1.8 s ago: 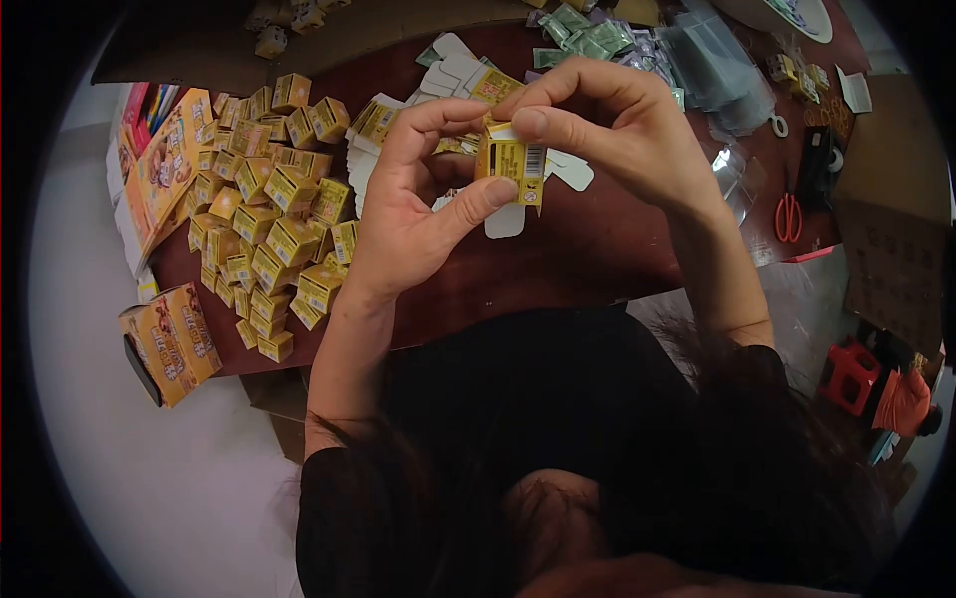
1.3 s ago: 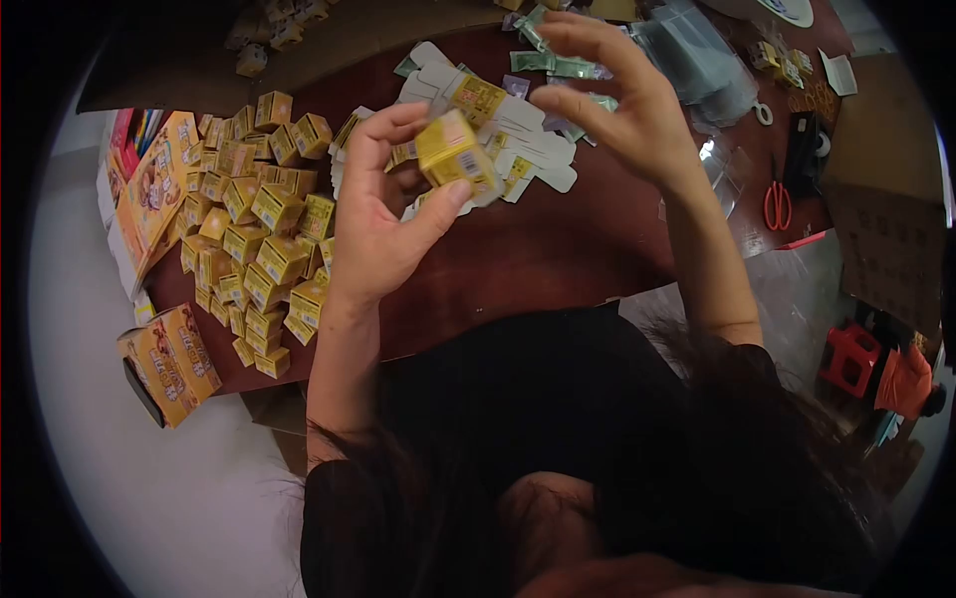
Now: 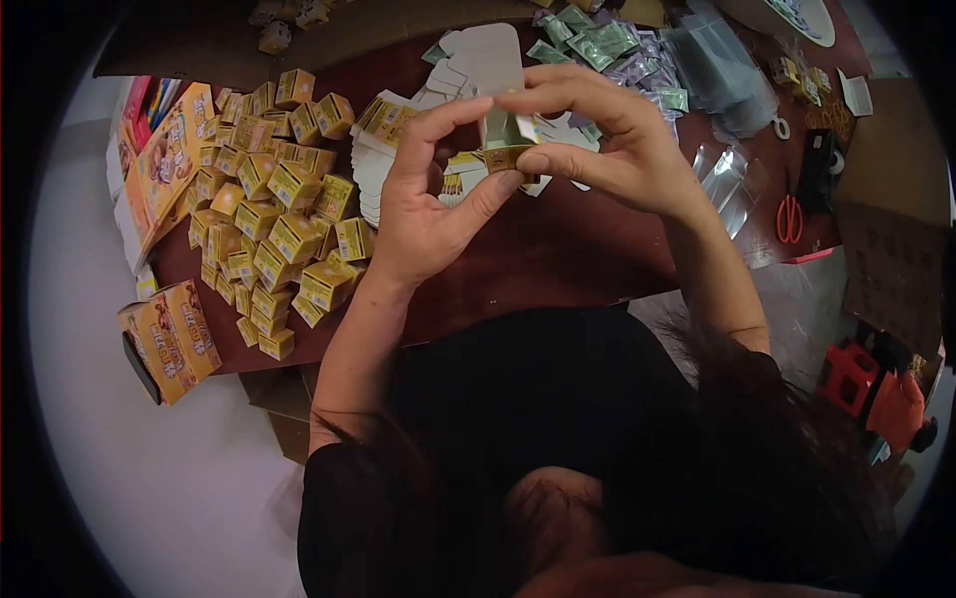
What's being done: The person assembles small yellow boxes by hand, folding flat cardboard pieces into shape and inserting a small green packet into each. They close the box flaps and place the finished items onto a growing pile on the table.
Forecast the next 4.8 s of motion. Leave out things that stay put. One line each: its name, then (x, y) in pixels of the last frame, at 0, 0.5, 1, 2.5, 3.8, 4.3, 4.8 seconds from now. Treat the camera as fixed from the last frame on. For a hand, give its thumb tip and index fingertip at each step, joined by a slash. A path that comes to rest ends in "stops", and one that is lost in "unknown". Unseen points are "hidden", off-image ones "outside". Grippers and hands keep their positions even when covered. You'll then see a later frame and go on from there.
small yellow box: (509, 142) (504, 150) (498, 153) (322, 232) stops
small yellow box: hidden hidden hidden (478, 116) (495, 140) (502, 160) (507, 156)
left hand: (517, 183)/(484, 108) (507, 178)/(453, 110) (500, 192)/(443, 103) (319, 264)/(293, 221) (499, 168)/(491, 136) (491, 165)/(470, 114) (499, 162)/(466, 100)
right hand: (532, 169)/(509, 94) (523, 174)/(512, 125) (491, 128)/(495, 102) (483, 152)/(461, 68) (518, 179)/(493, 88) (521, 158)/(498, 120) (503, 129)/(499, 104)

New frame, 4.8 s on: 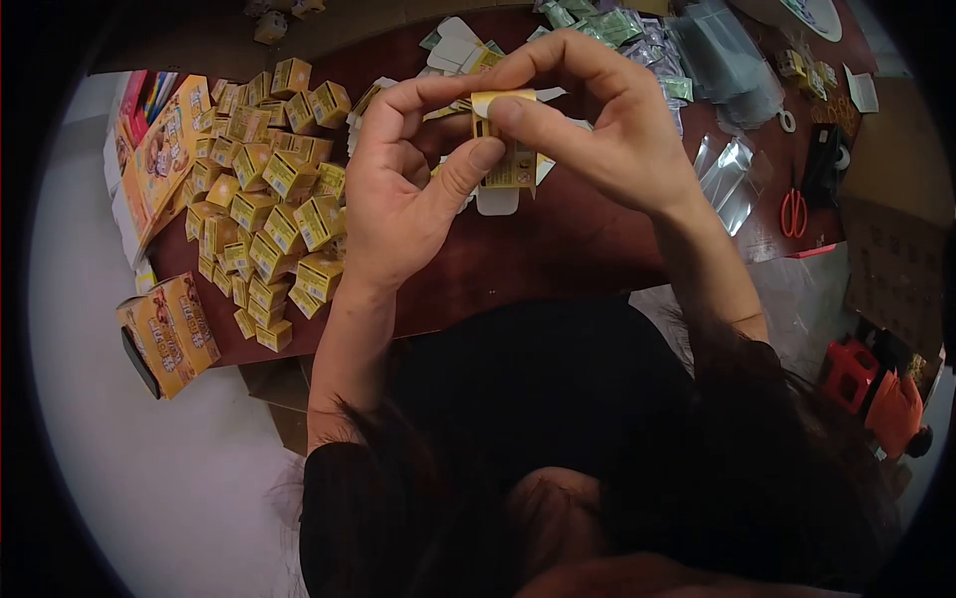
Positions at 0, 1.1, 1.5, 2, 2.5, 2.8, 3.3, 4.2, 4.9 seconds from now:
small yellow box: (505, 142) (458, 122) (487, 111) (487, 126) (479, 124) (492, 136) (496, 145) (390, 255) (376, 257)
small yellow box: hidden hidden hidden hidden hidden hidden hidden (435, 136) (466, 118)
small purple packet: hidden hidden (522, 73) (492, 105) (484, 117) hidden hidden hidden hidden
left hand: (496, 148)/(463, 84) (457, 152)/(424, 84) (484, 145)/(456, 85) (492, 165)/(460, 98) (484, 170)/(452, 101) (495, 170)/(458, 100) (491, 181)/(439, 92) (384, 285)/(376, 236) (471, 146)/(406, 91)
right hand: (501, 113)/(496, 88) (607, 81)/(607, 62) (560, 86)/(551, 72) (539, 150)/(528, 125) (508, 162)/(497, 76) (515, 166)/(490, 89) (486, 124)/(481, 89) (436, 199)/(412, 92) (473, 161)/(486, 42)

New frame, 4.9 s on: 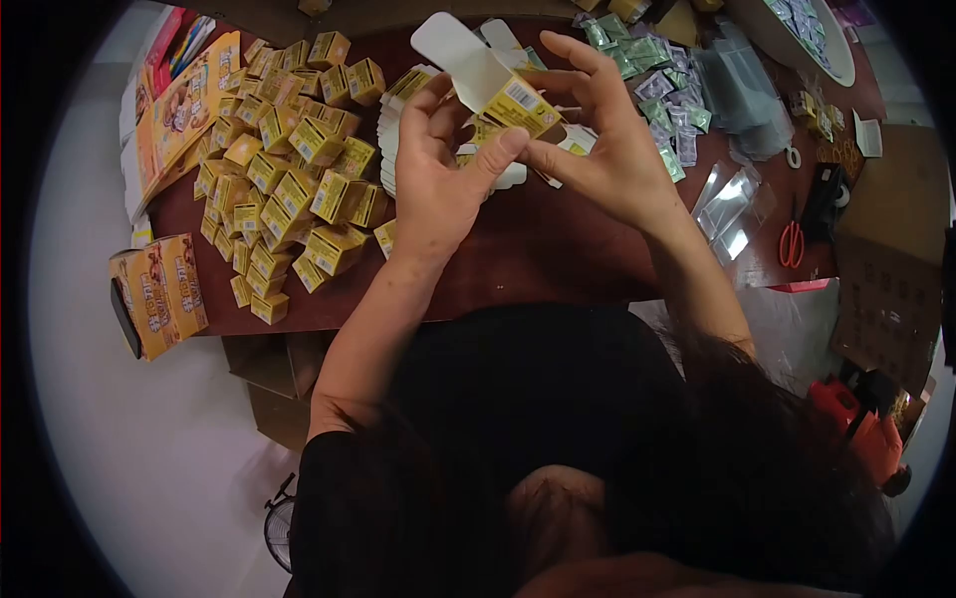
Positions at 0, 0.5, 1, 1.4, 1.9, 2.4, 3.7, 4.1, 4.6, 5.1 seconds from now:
small yellow box: (515, 108) (562, 150) (553, 161) (567, 167) (575, 161) (556, 202) (544, 261) (532, 236) (516, 212) (506, 215)
small green packet: hidden hidden hidden hidden hidden (628, 131) (544, 253) hidden hidden hidden
left hand: (520, 132)/(457, 75) (546, 190)/(541, 125) (545, 174)/(513, 112) (556, 182)/(517, 114) (572, 180)/(547, 118) (546, 235)/(538, 168) (539, 285)/(528, 231) (532, 258)/(511, 180) (517, 232)/(480, 142) (507, 230)/(487, 163)
right hand: (516, 149)/(545, 43) (564, 206)/(559, 89) (563, 181)/(558, 132) (572, 136)/(567, 106) (585, 172)/(584, 157) (627, 144)/(644, 118) (560, 282)/(556, 227) (540, 231)/(537, 205) (522, 222)/(514, 195) (526, 235)/(507, 173)

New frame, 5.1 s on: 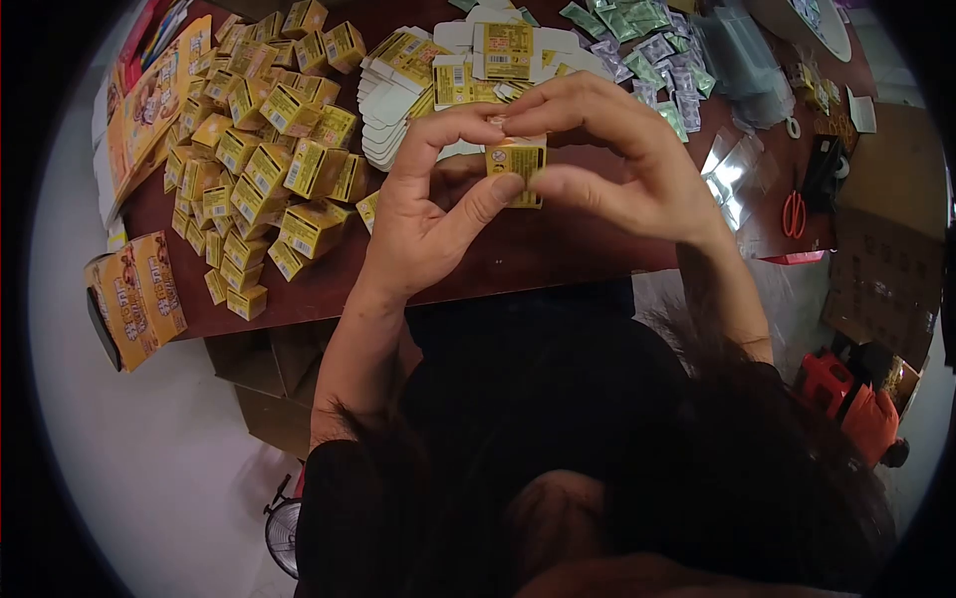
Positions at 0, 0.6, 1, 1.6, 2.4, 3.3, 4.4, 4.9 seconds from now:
small yellow box: (369, 211) (378, 203) (385, 198) (357, 184) stops
small yellow box: (515, 169) (459, 199) (396, 207) (332, 218) stops
small yellow box: (505, 51) (505, 51) (498, 40) (493, 127) (529, 157) (522, 157) (523, 149) (542, 168)
left hand: (515, 189)/(491, 112) (461, 236)/(436, 176) (393, 215)/(377, 184) (499, 169)/(417, 94) (519, 171)/(486, 115) (504, 169)/(479, 102) (537, 199)/(506, 119) (530, 213)/(514, 136)
right hand: (539, 192)/(517, 120) (512, 224)/(477, 79) (495, 74)/outside (487, 177)/(485, 63) (541, 180)/(535, 132) (602, 136)/(612, 67) (554, 205)/(547, 112) (551, 207)/(533, 120)

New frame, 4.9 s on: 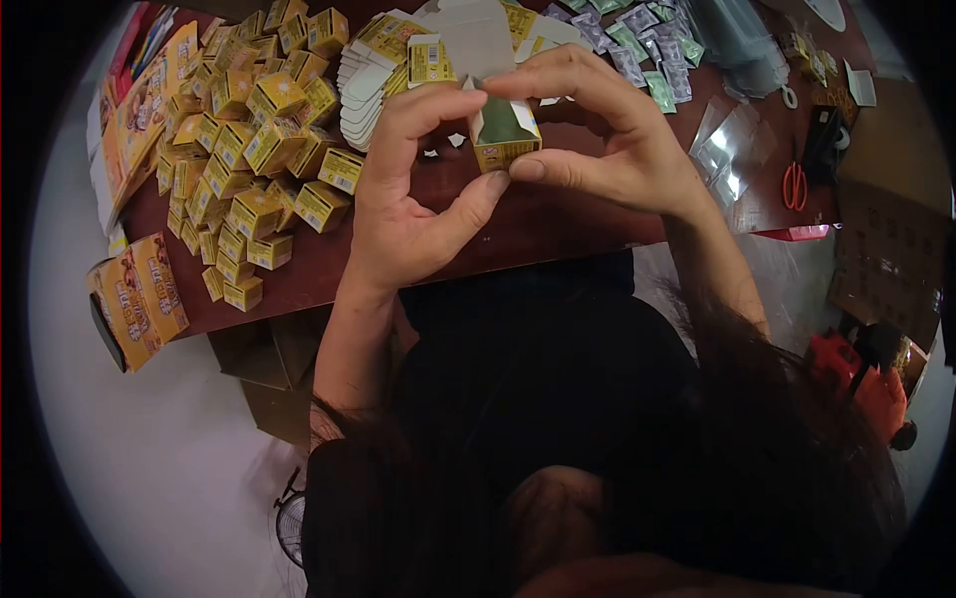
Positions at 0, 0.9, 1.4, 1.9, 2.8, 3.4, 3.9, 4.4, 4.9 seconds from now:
small yellow box: (505, 132) (503, 137) (462, 186) (412, 206) (376, 221) (299, 249) stops
small yellow box: hidden hidden hidden hidden hidden (500, 23) (507, 23) (457, 92) (480, 160)
left hand: (501, 182)/(477, 104) (493, 168)/(451, 79) (458, 235)/(413, 141) (417, 257)/(356, 198) (385, 263)/(359, 251) (309, 262)/(288, 269) (464, 123)/(406, 82) (456, 127)/(396, 59) (469, 189)/(462, 136)
right hand: (522, 174)/(496, 86) (506, 107)/(501, 77) (483, 232)/(438, 156) (434, 254)/(396, 202) (400, 252)/(376, 244) (510, 48)/outside (501, 59)/outside (480, 135)/(458, 55) (502, 170)/(478, 122)

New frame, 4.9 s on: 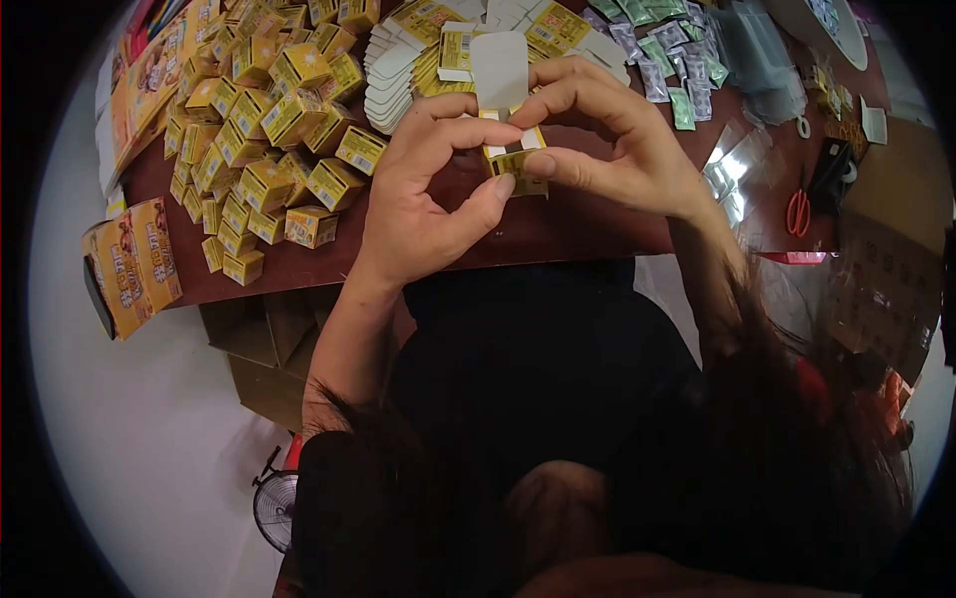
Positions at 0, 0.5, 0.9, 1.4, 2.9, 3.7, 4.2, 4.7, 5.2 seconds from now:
small yellow box: (515, 157) (526, 153) (553, 151) (573, 148) (562, 128) (556, 125) (542, 138) (536, 139) (533, 141)
small green packet: hidden hidden hidden hidden hidden (555, 108) (542, 126) hidden hidden
left hand: (499, 183)/(501, 130) (514, 173)/(481, 93) (539, 165)/(529, 90) (560, 160)/(549, 78) (549, 160)/(533, 99) (554, 168)/(534, 81) (550, 186)/(534, 120) (525, 158)/(531, 120) (526, 158)/(495, 68)
right hand: (536, 169)/(519, 119) (528, 138)/(521, 101) (575, 136)/(561, 121) (591, 125)/(583, 101) (586, 127)/(583, 81) (564, 163)/(560, 72) (559, 170)/(536, 97) (559, 159)/(552, 85) (537, 157)/(529, 111)

